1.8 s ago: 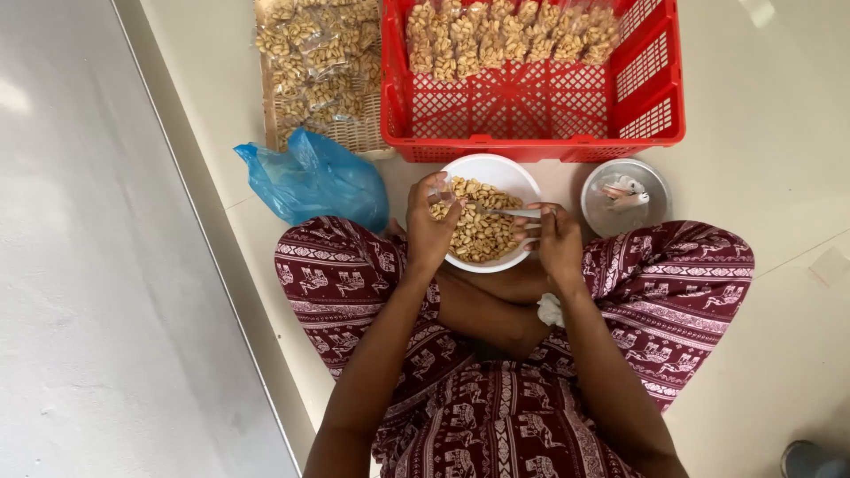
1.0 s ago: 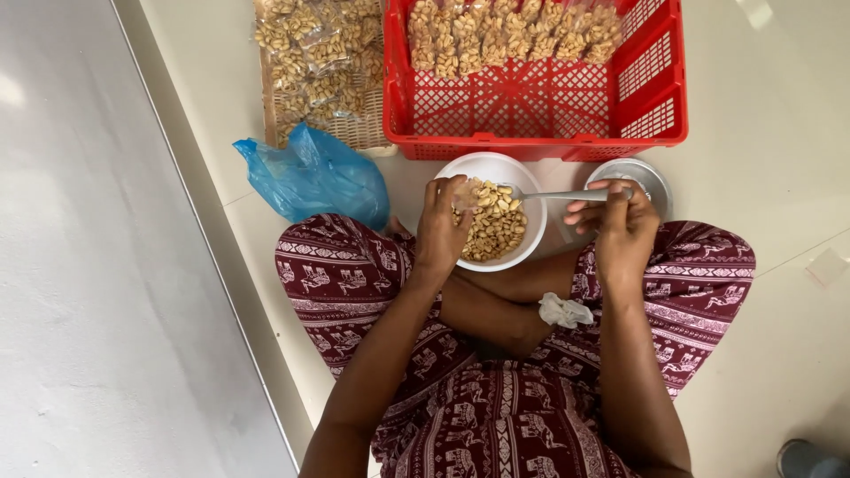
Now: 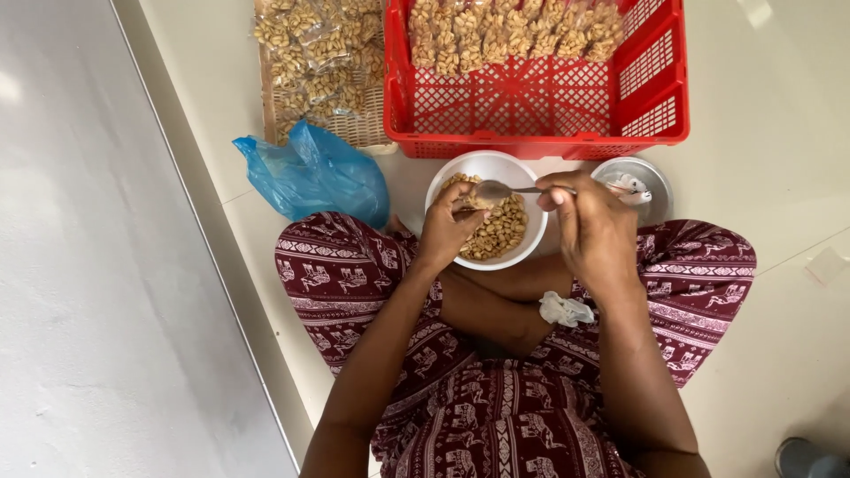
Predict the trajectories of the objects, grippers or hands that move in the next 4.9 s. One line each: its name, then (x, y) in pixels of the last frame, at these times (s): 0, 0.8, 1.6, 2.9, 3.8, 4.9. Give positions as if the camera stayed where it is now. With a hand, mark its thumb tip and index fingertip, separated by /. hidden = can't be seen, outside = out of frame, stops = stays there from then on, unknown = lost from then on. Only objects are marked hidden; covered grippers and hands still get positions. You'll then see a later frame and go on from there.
metal spoon: (529, 190) (513, 213) (569, 180) (550, 186) (551, 183) (535, 194)
small clear plastic bag for nuts: (475, 200) (451, 192) (480, 200) (491, 209) (488, 208) (480, 207)
left hand: (489, 215)/(477, 189) (461, 197)/(452, 177) (491, 212)/(486, 188) (494, 225)/(494, 194) (489, 218)/(500, 181) (478, 207)/(488, 185)
right hand: (557, 190)/(541, 189) (552, 199)/(534, 204) (648, 179)/(622, 171) (580, 174)/(565, 178) (593, 151)/(570, 163) (564, 183)/(550, 188)

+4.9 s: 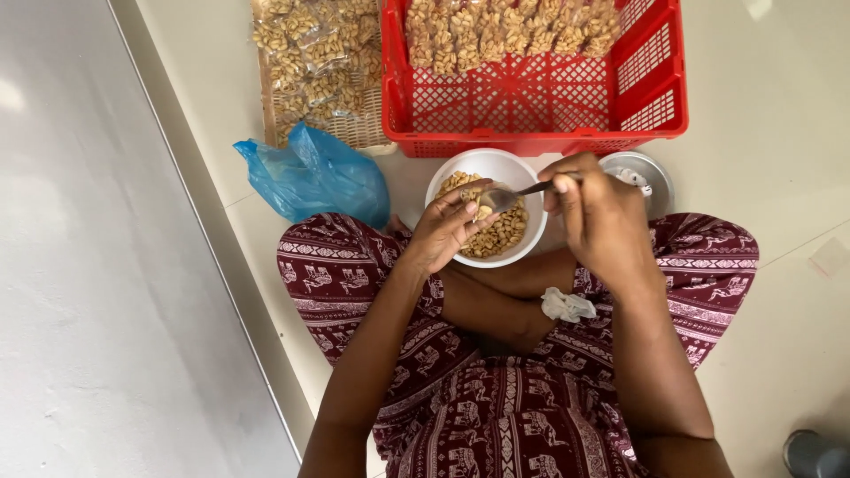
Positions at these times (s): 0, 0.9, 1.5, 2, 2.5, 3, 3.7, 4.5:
metal spoon: (531, 189) (571, 174) (532, 177) (531, 203) stops
small clear plastic bag for nuts: (478, 204) (479, 193) (472, 193) (456, 199) (478, 212) (487, 218) (483, 220) (486, 200)
left hand: (477, 204)/(486, 182) (481, 213)/(477, 174) (481, 210)/(475, 182) (475, 203)/(466, 188) (497, 221)/(483, 207) (488, 207)/(488, 206) (484, 200)/(479, 206) (487, 213)/(481, 190)
right hand: (560, 177)/(546, 183) (630, 155)/(610, 159) (571, 174)/(552, 175) (577, 183)/(558, 188) (491, 215)/(496, 196) (487, 209)/(491, 204) (484, 202)/(488, 199) (504, 191)/(507, 182)

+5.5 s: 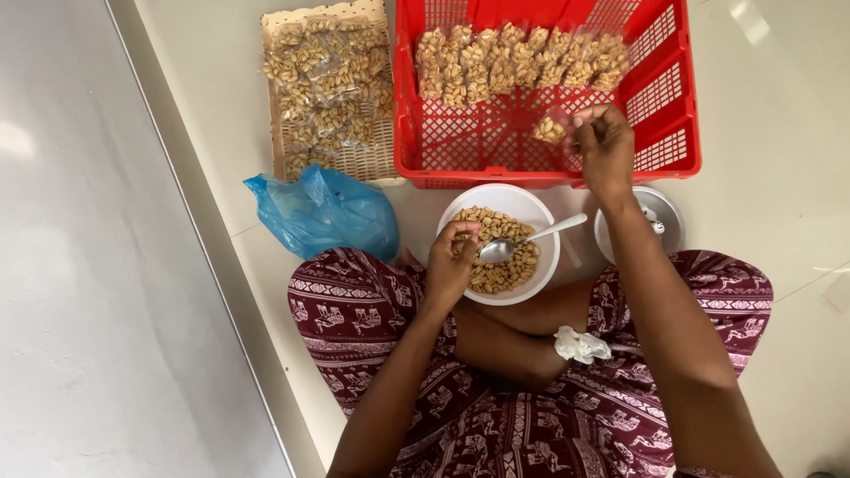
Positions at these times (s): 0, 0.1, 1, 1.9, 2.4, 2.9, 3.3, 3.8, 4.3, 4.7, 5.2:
small clear plastic bag for nuts: (554, 129) (550, 120) (547, 88) stops
small clear plastic bag for nuts: hidden hidden hidden hidden hidden hidden hidden (271, 240) (373, 197) (477, 224) (472, 224)
left hand: (474, 237)/(478, 225) (473, 238)/(479, 225) (482, 236)/(487, 226) (480, 245)/(485, 235) (332, 229)/(342, 223) (332, 238)/(318, 229) (313, 225)/(302, 217) (257, 230)/(192, 236) (385, 213)/(391, 226) (479, 231)/(480, 237) (476, 230)/(474, 240)
right hand: (577, 118)/(577, 116) (571, 105)/(572, 102) (551, 82)/(548, 80) (620, 132)/(625, 113) (729, 231)/(740, 215) (712, 226)/(719, 213) (706, 227)/(711, 214) (704, 227)/(709, 216) (682, 236)/(685, 225) (526, 271)/(510, 255) (499, 253)/(492, 238)

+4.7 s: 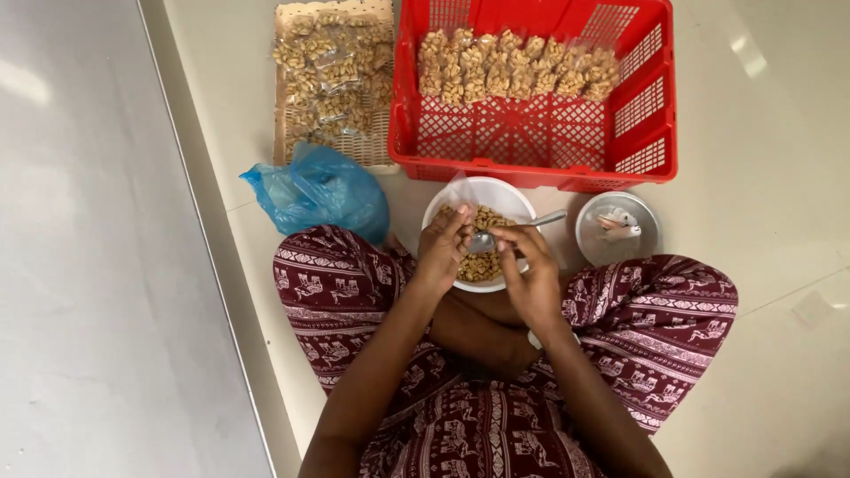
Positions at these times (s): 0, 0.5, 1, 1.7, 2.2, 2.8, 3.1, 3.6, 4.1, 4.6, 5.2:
metal spoon: (519, 227) (519, 227) (519, 227) (519, 227) (514, 228) (513, 233) (542, 225) (543, 241) (558, 234) (562, 201) (522, 215)
small clear plastic bag for nuts: (465, 202) (459, 198) (477, 215) (485, 234) (483, 224) (455, 203) (458, 204) (463, 211) (464, 213) (476, 218) (478, 220)
left hand: (467, 207)/(468, 215) (463, 204)/(461, 215) (492, 234)/(455, 188) (487, 246)/(499, 215) (489, 237)/(490, 208) (471, 212)/(459, 185) (473, 215)/(463, 189) (475, 221)/(467, 194) (478, 222)/(470, 193) (488, 229)/(482, 200) (497, 229)/(487, 201)
right hand: (506, 244)/(492, 226) (482, 224)/(476, 209) (506, 218)/(503, 212) (489, 241)/(478, 233) (550, 214)/(534, 210) (544, 218)/(528, 223) (545, 221)/(545, 223) (569, 225)/(552, 233) (613, 219)/(588, 221) (616, 183)/(592, 188) (541, 212)/(532, 212)

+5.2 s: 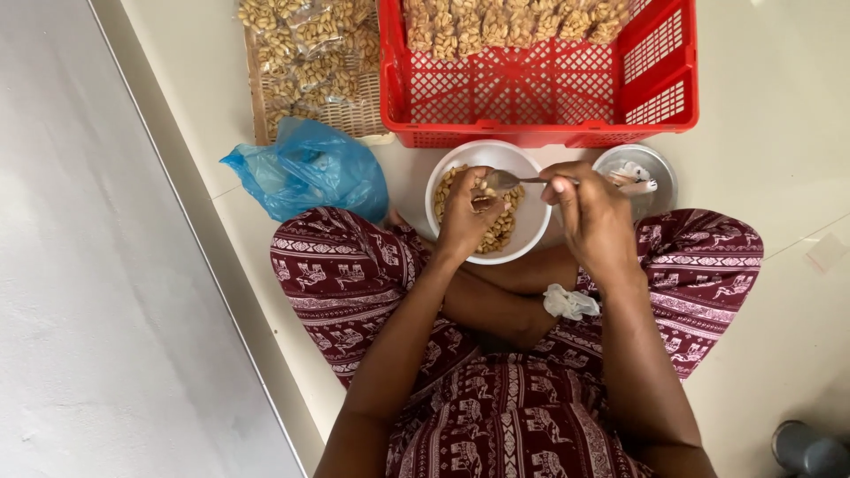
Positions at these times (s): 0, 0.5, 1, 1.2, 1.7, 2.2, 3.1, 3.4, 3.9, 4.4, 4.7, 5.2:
metal spoon: (531, 181) (556, 196) (529, 200) (552, 191) (569, 171) (550, 184) (580, 177) (569, 188) (571, 185) (563, 187) (561, 185) (575, 177)
small clear plastic bag for nuts: (483, 190) (443, 171) (453, 179) (458, 181) (484, 189) (504, 194) (518, 198) (520, 204) (513, 203) (509, 205) (515, 202) (518, 200)
left hand: (504, 198)/(492, 168) (460, 181)/(441, 156) (471, 184)/(454, 158) (475, 186)/(460, 160) (498, 204)/(489, 174) (509, 211)/(502, 186) (514, 220)/(514, 193) (521, 226)/(519, 187) (519, 220)/(523, 193) (520, 221)/(524, 186) (517, 219)/(515, 190) (512, 212)/(514, 192)
right hand: (559, 180)/(548, 180) (597, 173)/(581, 185) (587, 186)/(565, 190) (620, 181)/(595, 184) (637, 166)/(610, 164) (584, 181)/(569, 180) (618, 168)/(602, 170) (592, 184)/(587, 181) (598, 176)/(589, 174) (589, 174)/(583, 174) (580, 171)/(579, 178) (609, 159)/(594, 169)

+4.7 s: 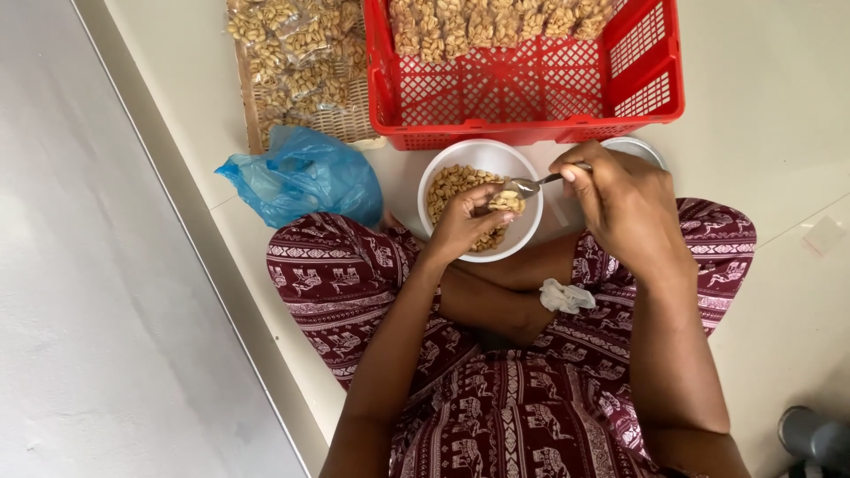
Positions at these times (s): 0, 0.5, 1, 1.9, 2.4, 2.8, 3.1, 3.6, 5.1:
metal spoon: (546, 179) (559, 171) (558, 174) (595, 169) (524, 206) (527, 199) stops
small clear plastic bag for nuts: (506, 199) (509, 197) (506, 193) (483, 172) (482, 176) (482, 182) (480, 184) (483, 179) (441, 175)
left hand: (508, 216)/(505, 187) (504, 209)/(505, 189) (505, 205)/(509, 183) (476, 183)/(475, 165) (478, 180)/(477, 165) (494, 193)/(489, 173) (491, 191)/(485, 180) (492, 191)/(483, 159) (453, 176)/(437, 152)
right hand: (561, 164)/(562, 172) (589, 151)/(575, 162) (580, 157)/(575, 156) (672, 130)/(638, 144) (490, 170)/(497, 168) (493, 180)/(502, 176) (488, 188)/(496, 183) (494, 181)/(503, 174) (552, 172)/(552, 181)

